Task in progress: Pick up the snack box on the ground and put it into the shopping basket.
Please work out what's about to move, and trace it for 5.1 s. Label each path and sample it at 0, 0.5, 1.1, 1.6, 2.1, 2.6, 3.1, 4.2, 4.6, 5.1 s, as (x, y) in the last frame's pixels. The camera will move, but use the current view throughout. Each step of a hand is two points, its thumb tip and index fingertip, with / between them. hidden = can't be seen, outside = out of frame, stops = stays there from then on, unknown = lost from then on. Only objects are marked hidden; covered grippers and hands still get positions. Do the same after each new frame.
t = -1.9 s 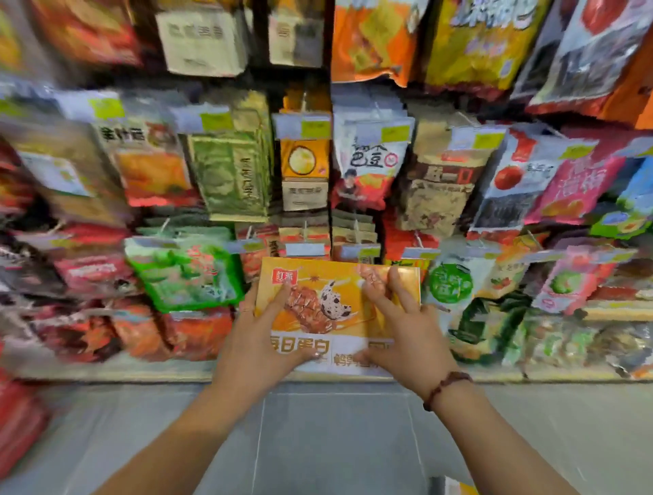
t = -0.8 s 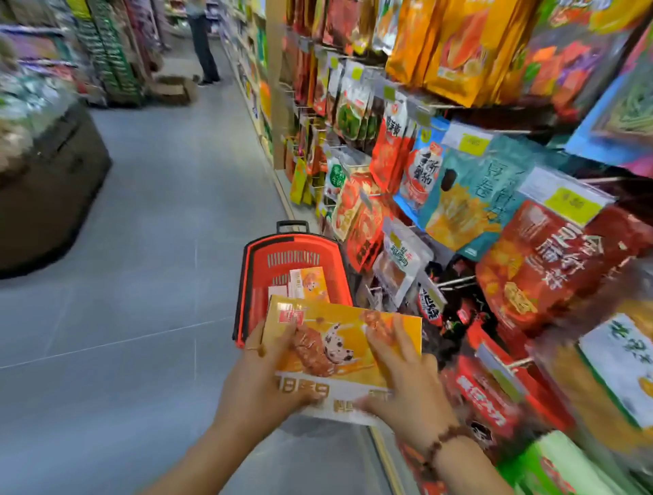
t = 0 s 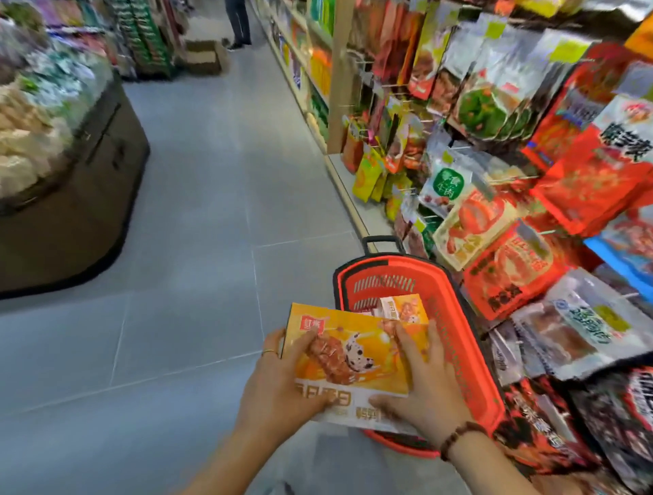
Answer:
yellow and white snack box: (353, 367) (368, 291) (394, 271) (394, 295) (381, 317) (372, 319) (379, 292) hidden hidden hidden
left hand: (335, 396)/(315, 323) (345, 301)/(350, 252) (384, 264)/(400, 239) (399, 286)/(398, 273) (369, 308)/(389, 300) (360, 311)/(381, 304) (374, 294)/(394, 291) unknown
right hand: (369, 396)/(397, 318) (366, 310)/(420, 268) (384, 293)/(434, 289) (399, 308)/(405, 324) (380, 331)/(397, 336) (367, 340)/(387, 341) (372, 333)/(398, 347) unknown

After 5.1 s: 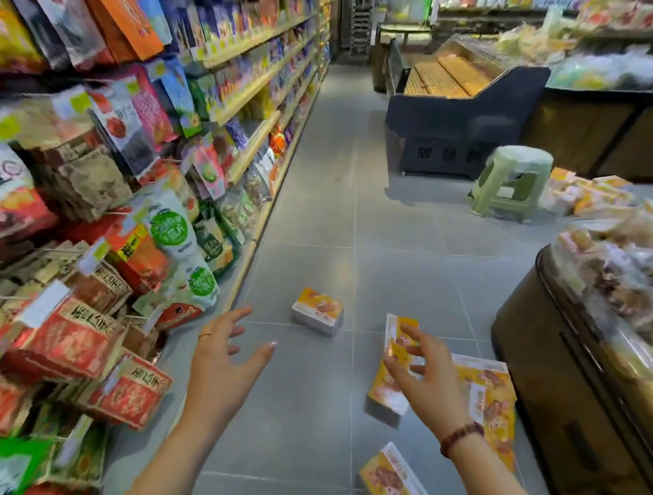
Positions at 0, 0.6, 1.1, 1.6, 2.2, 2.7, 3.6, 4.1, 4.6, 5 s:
yellow and white snack box: (317, 310) (317, 310) (317, 310) (320, 307) (319, 279) (291, 187) (221, 161) (117, 331) outside outside
left hand: (273, 343)/(255, 307) (301, 231)/(294, 215) (312, 262)/(308, 252) (312, 306)/(308, 290) (311, 281)/(302, 264) (283, 192)/(264, 168) (229, 178)/(186, 151) (155, 358)/(54, 377) outside unknown
right hand: (386, 357)/(399, 325) (345, 247)/(352, 233) (336, 272)/(342, 265) (321, 311)/(337, 298) (324, 281)/(335, 263) (302, 190)/(309, 161) (242, 168)/(211, 126) (156, 315)/(51, 285) outside unknown

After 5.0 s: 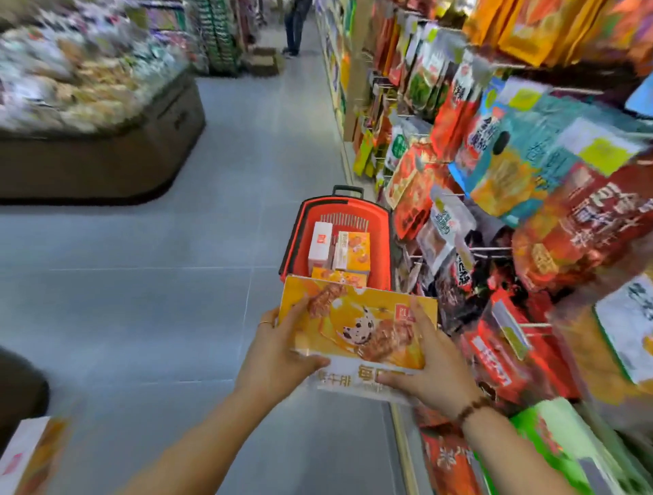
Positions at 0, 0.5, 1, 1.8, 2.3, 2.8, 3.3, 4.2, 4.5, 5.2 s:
yellow and white snack box: (356, 338) (327, 246) (329, 251) (335, 280) (336, 262) (319, 276) stops
left hand: (331, 359)/(314, 294) (309, 258)/(296, 221) (318, 259)/(308, 233) (327, 282)/(324, 269) (324, 264)/(323, 251) (375, 206)/(388, 193) (346, 357)/(396, 366) outside outside outside
right hand: (373, 376)/(414, 292) (337, 264)/(362, 218) (338, 261)/(354, 230) (344, 287)/(351, 269) (347, 267)/(357, 254) (367, 228)/(397, 224) (299, 417)/(325, 487) outside outside outside

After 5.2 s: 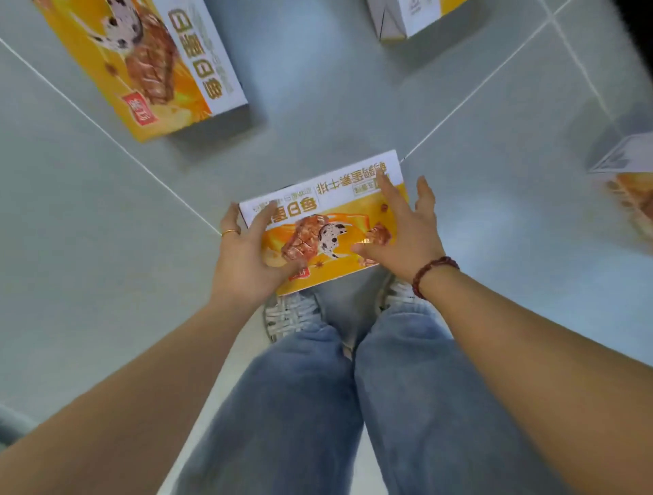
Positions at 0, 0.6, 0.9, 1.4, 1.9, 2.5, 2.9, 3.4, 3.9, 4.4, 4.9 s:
yellow and white snack box: (326, 223) (331, 205) (334, 63) hidden hidden hidden hidden hidden hidden hidden outside
left hand: (305, 262)/(273, 199) (307, 257)/(274, 179) (254, 218)/outside unknown
right hand: (352, 246)/(381, 171) (346, 227)/(390, 136) (398, 139)/outside unknown

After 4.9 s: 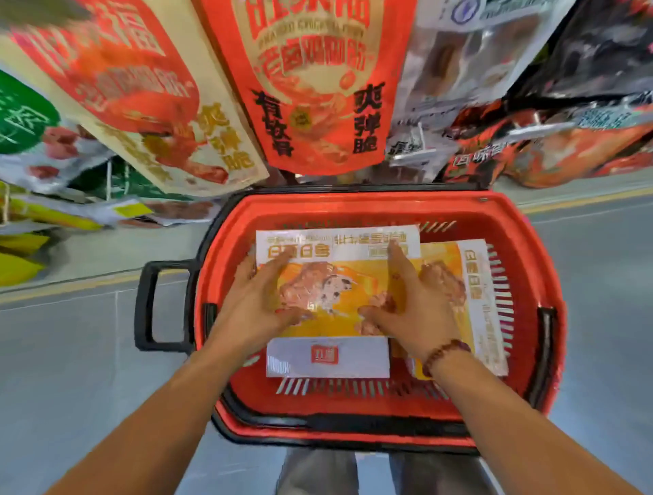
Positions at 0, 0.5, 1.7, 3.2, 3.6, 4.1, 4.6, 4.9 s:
yellow and white snack box: (338, 281) (331, 271) (313, 257) stops
left hand: (310, 315)/(292, 244) (301, 294)/(291, 243) unknown
right hand: (361, 307)/(392, 238) (348, 294)/(373, 241) unknown

